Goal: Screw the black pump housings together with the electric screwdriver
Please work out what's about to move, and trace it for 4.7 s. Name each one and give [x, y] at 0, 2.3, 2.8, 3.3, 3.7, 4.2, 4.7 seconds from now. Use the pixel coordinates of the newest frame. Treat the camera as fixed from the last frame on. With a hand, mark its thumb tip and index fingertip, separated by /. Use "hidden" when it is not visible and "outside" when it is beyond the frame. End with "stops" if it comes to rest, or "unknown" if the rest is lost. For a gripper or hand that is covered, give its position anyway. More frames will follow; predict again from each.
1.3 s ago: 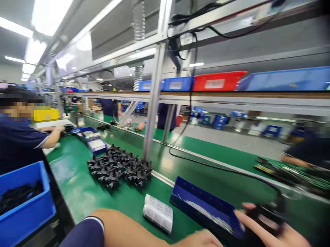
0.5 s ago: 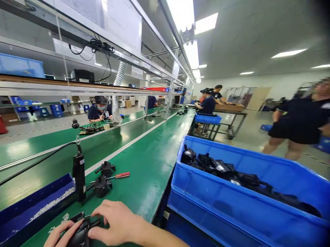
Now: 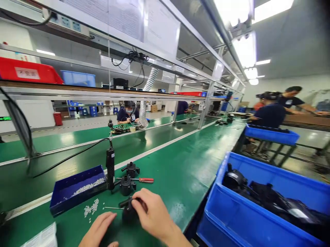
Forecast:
black electric screwdriver: [110, 167] [110, 167] [110, 167] [110, 172] [110, 175] [107, 175] [110, 170]
black pump housing: [130, 211] hidden outside hidden hidden hidden hidden
black pump housing: hidden outside outside outside outside [113, 238] [113, 238]

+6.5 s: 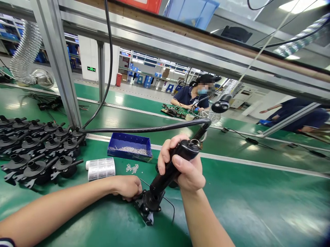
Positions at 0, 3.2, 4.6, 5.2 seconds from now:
black electric screwdriver: [172, 169] [162, 164] [177, 158] [176, 161]
black pump housing: [148, 205] [150, 199] [160, 196] [158, 199]
left hand: [138, 198]/[134, 197] [146, 198]/[143, 191] [138, 173]/[138, 177] [156, 187]/[146, 186]
right hand: [172, 156]/[173, 149] [148, 168]/[152, 154] [161, 150]/[167, 147] [159, 152]/[166, 150]

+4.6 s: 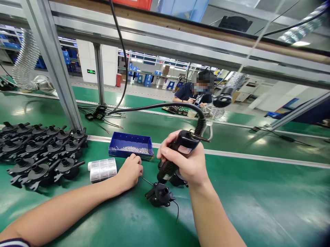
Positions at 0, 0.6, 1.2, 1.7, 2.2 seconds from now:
black electric screwdriver: [176, 156] [175, 159] [170, 167] hidden hidden
black pump housing: [160, 196] [158, 199] [153, 200] hidden hidden
left hand: [140, 173]/[141, 176] [158, 186]/[149, 186] [157, 194]/[148, 193] unknown
right hand: [160, 149]/[166, 145] [158, 151]/[165, 148] [167, 169]/[168, 159] unknown

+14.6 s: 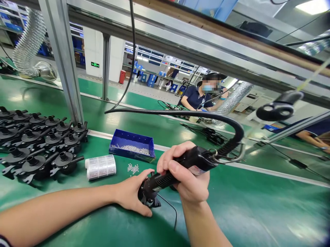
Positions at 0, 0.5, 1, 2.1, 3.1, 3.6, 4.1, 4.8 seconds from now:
black electric screwdriver: [178, 172] [170, 168] [173, 164] [187, 157] [183, 161] [181, 163] [184, 163] [179, 156]
black pump housing: [148, 195] [150, 195] [149, 194] [147, 182] [147, 182] [147, 182] [149, 186] [151, 193]
left hand: [150, 221]/[157, 174] [146, 213]/[150, 193] [145, 212]/[152, 190] [145, 199]/[155, 173] unknown
right hand: [170, 161]/[177, 157] [153, 167]/[163, 164] [155, 163]/[163, 159] [168, 155]/[177, 153] [169, 160]/[175, 156] [161, 165]/[173, 162] [170, 159]/[178, 155] [163, 154]/[173, 155]

